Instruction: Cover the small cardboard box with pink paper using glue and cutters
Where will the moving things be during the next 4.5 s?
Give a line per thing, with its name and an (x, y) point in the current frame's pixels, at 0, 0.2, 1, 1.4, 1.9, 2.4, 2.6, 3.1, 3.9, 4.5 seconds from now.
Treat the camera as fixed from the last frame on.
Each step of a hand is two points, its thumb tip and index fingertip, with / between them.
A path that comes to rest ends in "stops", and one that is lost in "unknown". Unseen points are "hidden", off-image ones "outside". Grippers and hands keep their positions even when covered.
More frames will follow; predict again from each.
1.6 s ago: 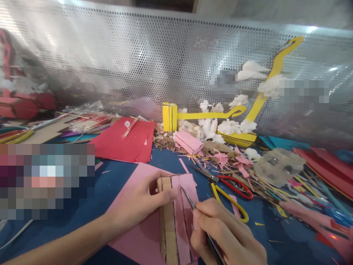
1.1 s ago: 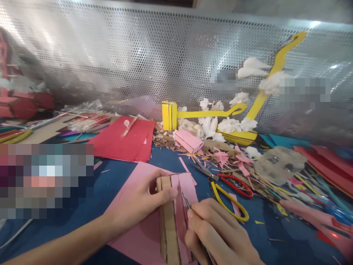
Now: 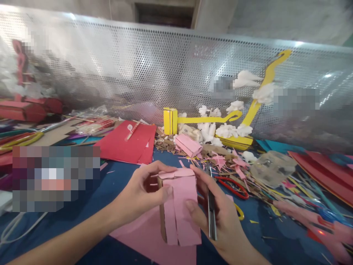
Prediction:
small cardboard box partly covered in pink paper: (179, 208) (177, 203) (172, 187) (178, 189) (179, 187) (180, 184) (179, 184) (180, 184) (184, 182) (183, 180)
silver and black craft knife: (212, 206) (210, 206) (194, 187) hidden hidden hidden hidden hidden hidden hidden
left hand: (175, 187)/(176, 175) (172, 191)/(175, 176) (166, 184)/(168, 168) (182, 200)/(177, 164) (180, 204)/(178, 172) (176, 196)/(176, 188) (178, 196)/(178, 188) (172, 195)/(177, 185) (177, 192)/(172, 160) (175, 191)/(168, 165)
right hand: (186, 201)/(189, 167) (185, 205)/(189, 170) (193, 192)/(192, 171) (184, 194)/(183, 185) (190, 200)/(184, 180) (186, 194)/(183, 176) (186, 194)/(184, 177) (185, 193)/(183, 177) (193, 181)/(188, 173) (199, 177)/(194, 164)

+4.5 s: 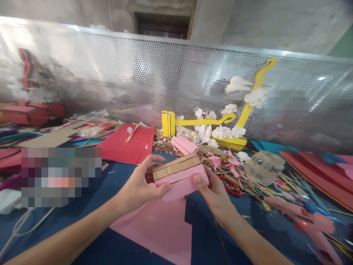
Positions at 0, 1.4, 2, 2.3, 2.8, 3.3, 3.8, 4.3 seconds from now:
small cardboard box partly covered in pink paper: (180, 177) (174, 175) (174, 175) (177, 173) (189, 159) (181, 164) (188, 159) (189, 159)
left hand: (172, 187)/(166, 163) (175, 183)/(171, 165) (175, 179)/(173, 166) (168, 169)/(169, 161) (157, 156)/(162, 160) (173, 177)/(171, 181) (159, 157)/(157, 173) (162, 168)/(162, 160)
right hand: (193, 174)/(190, 164) (185, 181)/(184, 169) (187, 180)/(184, 165) (188, 176)/(183, 170) (201, 162)/(198, 163) (197, 169)/(191, 169) (201, 163)/(199, 164) (201, 163)/(197, 162)

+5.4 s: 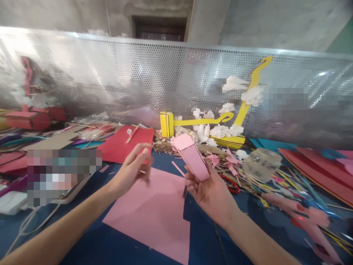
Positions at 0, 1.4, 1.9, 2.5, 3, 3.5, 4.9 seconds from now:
small cardboard box partly covered in pink paper: (191, 157) (154, 146) (162, 152) stops
silver and black craft knife: (185, 188) (185, 188) (200, 185) hidden hidden (201, 181) hidden
large notched pink paper sheet: (152, 209) (152, 209) (152, 209) (152, 209) (159, 212) hidden (158, 125)
left hand: (151, 150)/(152, 152) (157, 153)/(151, 137) (154, 157)/(159, 144) (156, 160)/(162, 161) (163, 182)/(157, 174) unknown
right hand: (201, 165)/(188, 167) (196, 168)/(192, 168) (201, 179)/(192, 186) (189, 180)/(182, 173) (188, 179)/(182, 174) (214, 160)/(207, 156) (181, 163)/(178, 159)

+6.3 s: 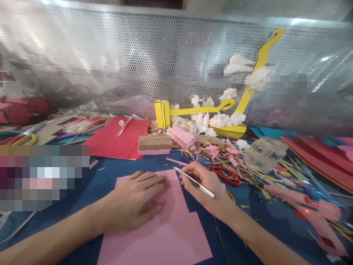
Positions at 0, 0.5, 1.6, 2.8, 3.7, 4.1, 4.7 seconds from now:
silver and black craft knife: (195, 183) (185, 196) (190, 204) (207, 218) (219, 231) (219, 235) (211, 240)
large notched pink paper sheet: (154, 221) (154, 221) (154, 221) (154, 221) (154, 221) (154, 221) (143, 222)
left hand: (159, 205)/(170, 189) (158, 197)/(171, 185) (158, 197)/(172, 182) (161, 196)/(176, 186) (166, 203)/(176, 185) (166, 203)/(176, 185) (163, 215)/(176, 192)
right hand: (183, 177)/(182, 177) (177, 183)/(174, 188) (182, 190)/(177, 197) (190, 201)/(190, 208) (197, 214)/(204, 224) (199, 219)/(204, 230) (191, 216)/(189, 220)

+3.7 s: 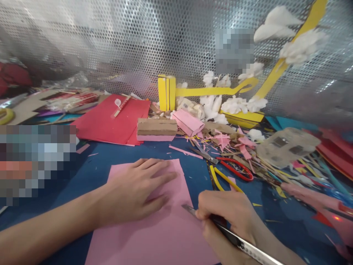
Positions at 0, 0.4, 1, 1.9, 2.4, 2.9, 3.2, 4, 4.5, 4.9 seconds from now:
silver and black craft knife: (232, 238) (232, 242) (220, 245) (184, 255) (195, 262) outside (225, 230) (234, 221) (194, 167) (189, 159)
large notched pink paper sheet: (149, 213) (149, 213) (139, 217) (137, 220) stops
left hand: (167, 197)/(179, 176) (167, 197)/(179, 177) (164, 211)/(180, 186) (164, 213)/(181, 192) (164, 214)/(180, 190) (163, 215)/(180, 192) (162, 214)/(180, 190) (163, 215)/(181, 191) (164, 185)/(161, 160) (167, 171)/(165, 159)
right hand: (207, 216)/(217, 233) (209, 223)/(217, 241) (198, 216)/(195, 221) (188, 242)/(177, 253) unknown

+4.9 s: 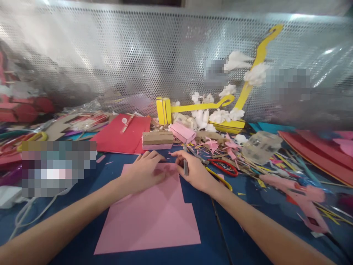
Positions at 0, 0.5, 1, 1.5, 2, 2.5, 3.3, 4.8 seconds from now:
silver and black craft knife: (185, 161) (193, 166) (195, 166) (194, 170) (197, 169) (197, 169) (195, 176) (191, 173)
large notched pink paper sheet: (151, 209) (154, 210) (154, 210) (155, 213) (155, 211) (154, 210) (156, 205) (164, 204)
left hand: (169, 172)/(167, 163) (169, 163)/(170, 168) (169, 163)/(170, 168) (173, 168)/(175, 172) (175, 164)/(173, 172) (171, 162)/(170, 168) (159, 178)/(154, 178) (166, 155)/(167, 145)
right hand: (177, 166)/(171, 157) (181, 166)/(179, 162) (180, 166)/(180, 164) (177, 166)/(180, 174) (179, 163)/(181, 172) (175, 168)/(181, 173) (177, 177)/(185, 185) (172, 175)/(173, 160)

